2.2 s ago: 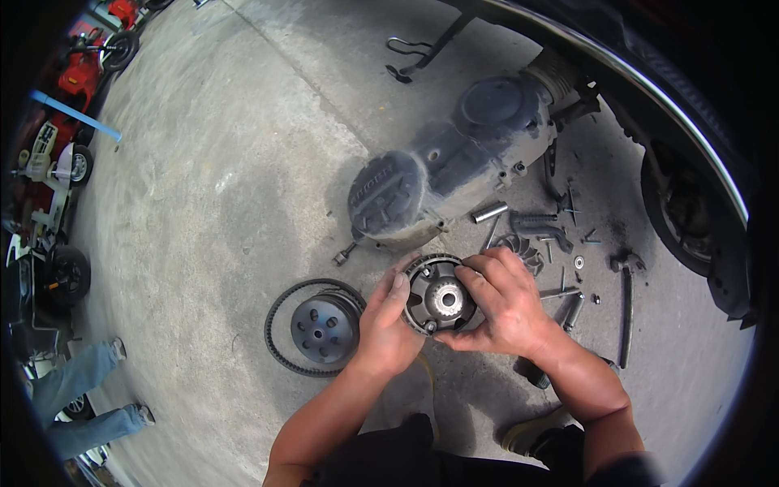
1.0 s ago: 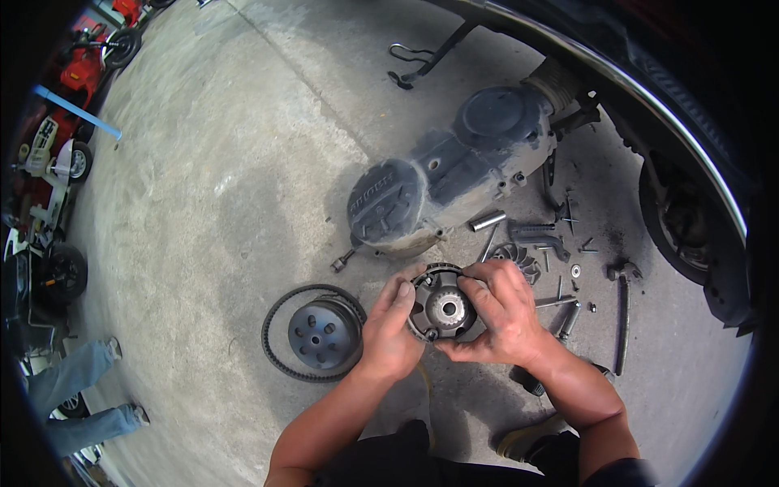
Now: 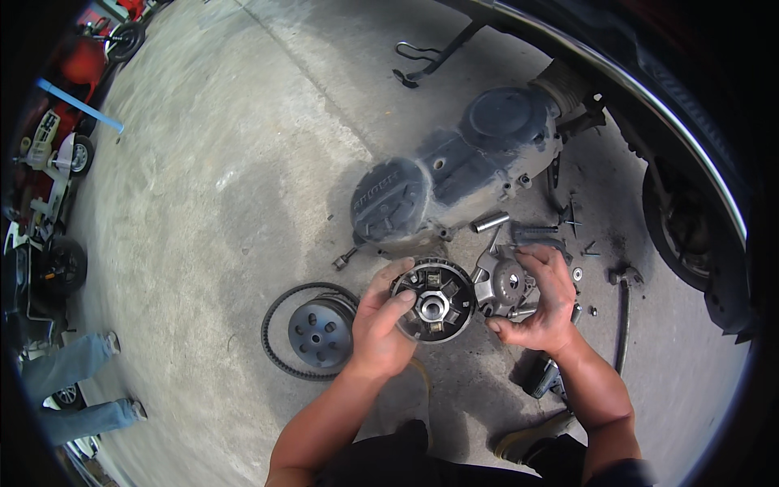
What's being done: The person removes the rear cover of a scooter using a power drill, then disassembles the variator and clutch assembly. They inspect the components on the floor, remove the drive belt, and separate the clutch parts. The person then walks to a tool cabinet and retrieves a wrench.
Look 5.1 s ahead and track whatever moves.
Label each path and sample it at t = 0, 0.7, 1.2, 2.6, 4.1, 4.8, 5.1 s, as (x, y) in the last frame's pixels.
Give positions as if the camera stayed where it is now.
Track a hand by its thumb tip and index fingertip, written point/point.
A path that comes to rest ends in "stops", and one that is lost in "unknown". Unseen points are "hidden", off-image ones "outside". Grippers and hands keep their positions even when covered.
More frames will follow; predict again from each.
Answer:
round variator pulley housing: (435, 301) (408, 313) (370, 311) (257, 342) (296, 356) stops
notched metal variator ramp plate: (508, 284) (485, 307) (451, 302) (199, 365) (205, 350) (197, 353) (183, 359)
left hand: (410, 300)/(408, 261) (386, 313)/(386, 276) (339, 303)/(340, 274) (244, 356)/(232, 328) (270, 348)/(278, 327) (258, 346)/(272, 333) (257, 345)/(276, 332)
right hand: (485, 322)/(520, 258) (471, 337)/(503, 272) (457, 330)/(476, 266) (316, 339)/(277, 294) (289, 345)/(254, 297) (283, 328)/(265, 306) (279, 328)/(261, 300)

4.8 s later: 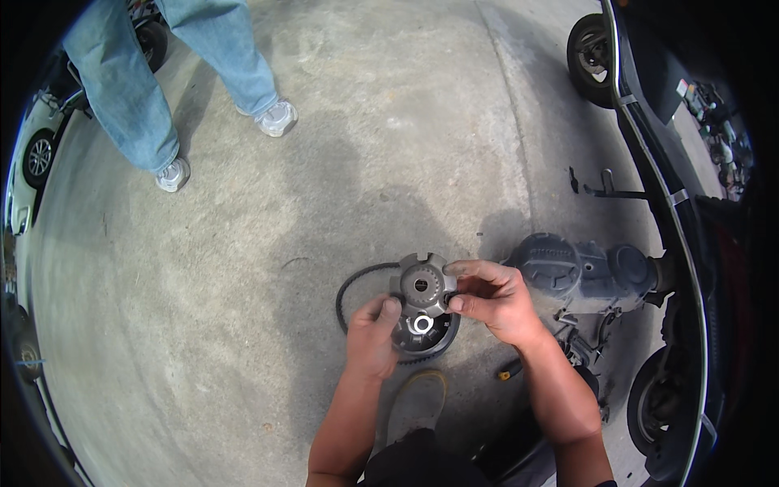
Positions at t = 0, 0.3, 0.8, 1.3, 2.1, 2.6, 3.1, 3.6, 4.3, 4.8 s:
round variator pulley housing: (422, 326) (422, 326) (416, 314) (409, 282) (426, 253) (416, 257) (402, 253) (383, 266) (388, 277) (400, 278)
notched metal variator ramp plate: (422, 285) (420, 285) (453, 230) (431, 247) (404, 240) stops
yellow and black screwdriver: (511, 369) (511, 369) (511, 369) (511, 369) (511, 369) (511, 369) (509, 369) (509, 346) (382, 203) (428, 183)
left hand: (393, 300)/(406, 296) (390, 298)/(408, 297) (387, 302)/(398, 283) (398, 292)/(387, 253) (389, 225)/(414, 228) (373, 235)/(400, 235) (364, 241)/(383, 236) (336, 254)/(367, 245) (351, 261)/(368, 253) (355, 257)/(379, 254)
right hand: (451, 304)/(445, 274) (450, 302)/(449, 268) (474, 250)/(477, 231) (456, 234)/(460, 226) (452, 242)/(436, 230) (442, 245)/(427, 229) (510, 379)/(509, 369) (508, 361)/(511, 340) (428, 195)/(440, 147) (455, 115)/(464, 117)

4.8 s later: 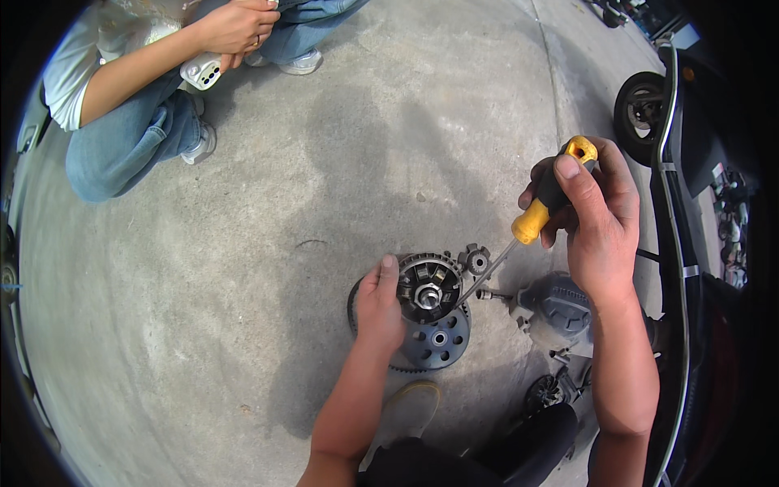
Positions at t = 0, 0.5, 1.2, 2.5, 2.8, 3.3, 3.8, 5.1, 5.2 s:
round variator pulley housing: (427, 289) (413, 278) (406, 263) (393, 255) (390, 255) (384, 257) (390, 261) (378, 268) (365, 262)
yellow and black screwdriver: (532, 220) (561, 284) (512, 332) (453, 348) (448, 352) (446, 355) (527, 341) (511, 354) (510, 353)
left hand: (386, 256)/(409, 258) (365, 259)/(391, 250) (359, 263)/(386, 242) (351, 262)/(355, 243) (348, 263)/(350, 244) (344, 266)/(345, 247) (383, 283)/(351, 249) (369, 281)/(342, 244) (362, 265)/(334, 237)
right hand: (568, 157)/(564, 156) (627, 286)/(624, 255) (570, 369)/(594, 317) (479, 390)/(507, 365) (471, 394)/(490, 374) (469, 391)/(482, 369) (556, 370)/(560, 353) (532, 371)/(534, 369) (531, 370)/(532, 369)

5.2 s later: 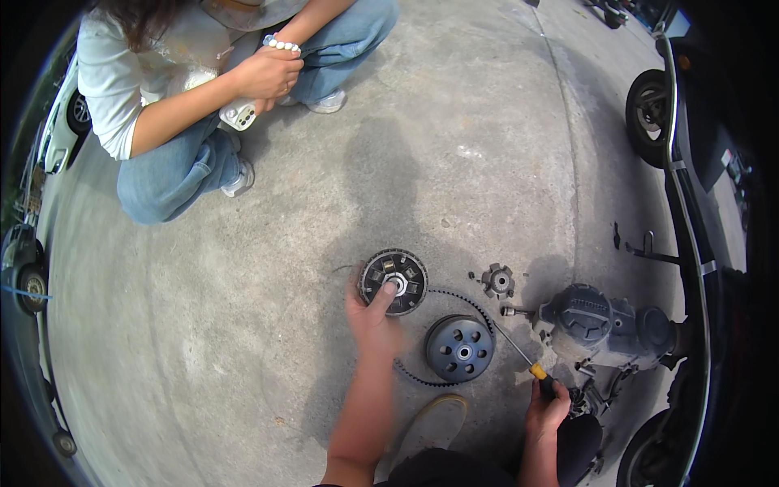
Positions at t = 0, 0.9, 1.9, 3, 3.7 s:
round variator pulley housing: (393, 282) (370, 252) (316, 275) (307, 289) (305, 289)
left hand: (390, 284)/(365, 261) (362, 266)/(370, 245) (307, 274)/(297, 265) (302, 294)/(287, 280) (330, 299)/(317, 283)
right hand: (556, 383)/(557, 382) (551, 382)/(553, 382) (550, 380)/(551, 378) (549, 377)/(545, 375) (538, 379)/(537, 374)

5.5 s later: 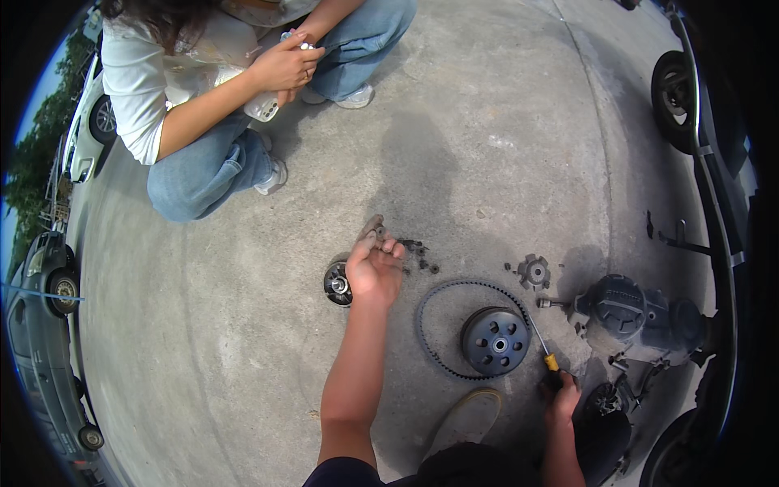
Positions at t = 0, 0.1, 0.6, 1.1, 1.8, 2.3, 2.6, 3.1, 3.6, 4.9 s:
small worn roller weight: (380, 233) (384, 228) (387, 220) (379, 221) (390, 228) (394, 235) (389, 216) stops
left hand: (373, 235)/(376, 216) (380, 231)/(378, 214) (387, 226)/(385, 211) (368, 222)/(380, 220) (386, 232)/(383, 226) (394, 244)/(394, 239) (408, 317)/(400, 308) (388, 374)/(367, 352) (380, 381)/(356, 359) (343, 367)/(327, 342)
right hand: (564, 372)/(560, 369) (564, 371)/(561, 369) (564, 372)/(561, 369) (564, 372)/(561, 369) (565, 372)/(562, 369) (566, 371)/(563, 368) (566, 370)/(563, 368) (550, 373)/(560, 366) (571, 417)/(575, 393) (590, 462)/(595, 451)

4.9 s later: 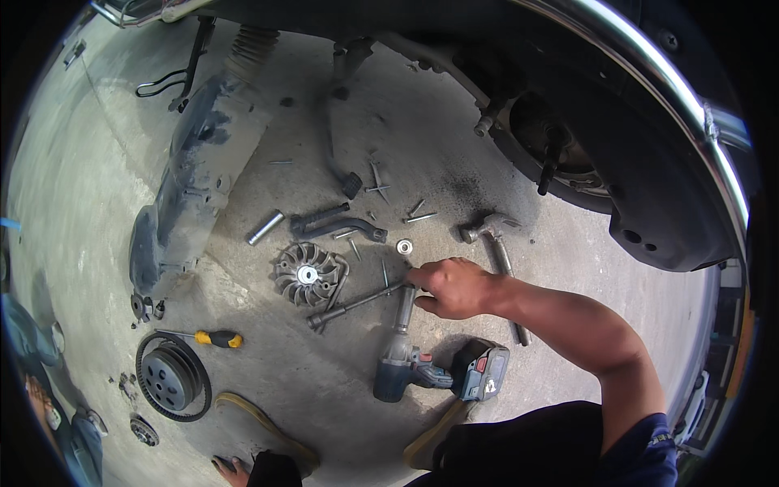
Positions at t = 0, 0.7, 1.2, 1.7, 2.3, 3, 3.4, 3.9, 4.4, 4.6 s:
dark clutch bell with holes: (166, 376) (166, 376) (166, 376) (166, 376) (168, 375) (169, 377) (140, 419) (169, 439) (191, 437) (202, 439)
left hand: (230, 453)/(211, 451) outside (219, 438)/(203, 422) (205, 385)/(164, 340) (204, 379)/(163, 339) (201, 385)/(156, 350) (154, 435)/(128, 394) (142, 449)/(147, 422) (171, 452)/(178, 424) (187, 450)/(196, 416)
right hand: (422, 303)/(416, 284) (365, 406)/(351, 395) (402, 376)/(392, 359) (370, 431)/(359, 405) outside/(276, 468) (263, 481)/(249, 461) (261, 447)/(247, 424) (212, 429)/(218, 412) (226, 422)/(226, 401) (232, 410)/(232, 397)

